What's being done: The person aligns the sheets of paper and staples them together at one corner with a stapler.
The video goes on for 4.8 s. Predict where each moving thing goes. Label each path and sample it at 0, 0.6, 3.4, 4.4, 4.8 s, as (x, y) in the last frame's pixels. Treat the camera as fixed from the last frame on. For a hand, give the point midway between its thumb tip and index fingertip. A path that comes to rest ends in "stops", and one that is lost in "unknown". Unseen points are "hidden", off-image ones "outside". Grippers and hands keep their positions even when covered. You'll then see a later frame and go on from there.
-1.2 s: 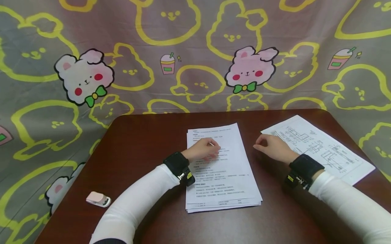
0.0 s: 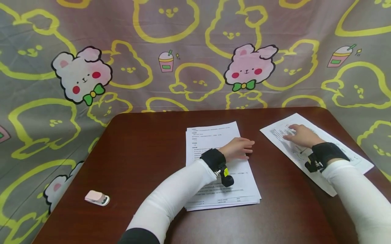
technical drawing sheet: (315, 150) (315, 150) (280, 146) (235, 155) (225, 153)
left hand: (242, 142) (253, 142) (253, 146) (208, 154) (197, 154)
right hand: (275, 132) (290, 131) unknown

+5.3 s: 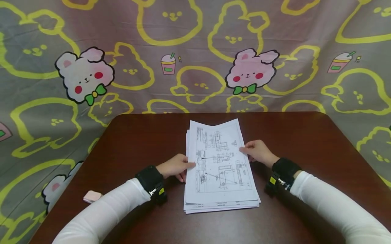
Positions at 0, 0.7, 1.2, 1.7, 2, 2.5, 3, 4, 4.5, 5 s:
technical drawing sheet: (219, 161) (218, 164) (218, 164) (218, 164) (218, 164) (219, 163) (220, 166) (221, 151) (223, 132) (224, 135)
stack of printed paper sheets: (218, 167) (218, 167) (218, 167) (218, 167) (218, 166) (219, 165) (220, 169) (221, 153) (223, 132) (224, 133)
left hand: (188, 166) (182, 173) (180, 170) (179, 159) (182, 156) (178, 150) (187, 157) (187, 143) (186, 129) (186, 127)
right hand: (231, 150) (231, 154) (234, 154) (238, 151) (238, 152) (239, 151) (237, 152) (236, 142) (242, 126) (245, 124)

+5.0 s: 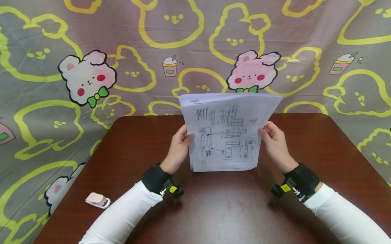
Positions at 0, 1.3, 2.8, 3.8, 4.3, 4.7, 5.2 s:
technical drawing sheet: (226, 136) (224, 140) (223, 141) (223, 140) (233, 144) (241, 156) (242, 165)
stack of printed paper sheets: (226, 135) (224, 140) (223, 141) (223, 140) (233, 144) (241, 156) (242, 165)
left hand: (188, 129) (188, 106) (200, 138) (202, 140) (210, 144) (197, 137) (198, 146)
right hand: (247, 126) (235, 124) (229, 136) (231, 134) (236, 130) (239, 140) (239, 148)

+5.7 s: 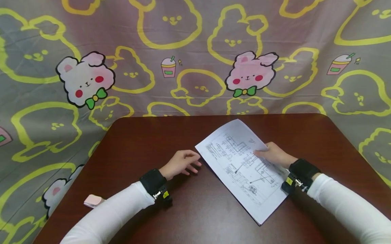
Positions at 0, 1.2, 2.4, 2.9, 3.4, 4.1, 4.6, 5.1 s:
technical drawing sheet: (246, 167) (247, 167) (247, 167) (248, 167) (249, 165) (251, 162) (251, 160) (251, 159)
stack of printed paper sheets: (246, 167) (247, 167) (247, 167) (248, 167) (249, 165) (251, 162) (251, 160) (251, 159)
small pink stapler: (94, 201) (94, 201) (113, 192) (140, 175) (167, 159) (193, 151) (199, 148) (201, 147)
left hand: (191, 157) (115, 196) (113, 191) (139, 176) (164, 158) (188, 151) (193, 147) (194, 147)

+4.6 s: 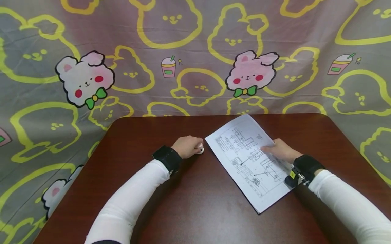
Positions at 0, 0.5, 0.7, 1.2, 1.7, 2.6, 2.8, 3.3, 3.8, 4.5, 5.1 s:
left hand: (193, 147) (194, 147) (194, 147) (193, 147) (193, 147) (192, 148) (192, 148) (192, 148) (194, 146) (196, 130) (198, 129)
right hand: (249, 146) (249, 145) (249, 146) (249, 146) (247, 147) (242, 145) stops

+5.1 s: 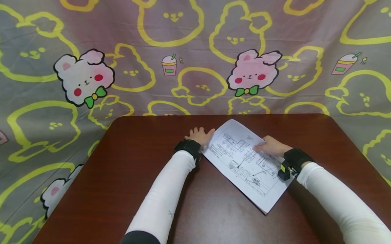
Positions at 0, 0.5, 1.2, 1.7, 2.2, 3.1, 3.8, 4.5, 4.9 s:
left hand: (199, 129) (200, 128) (203, 130) (204, 130) (204, 130) (206, 132) (205, 132) (205, 133) (203, 142)

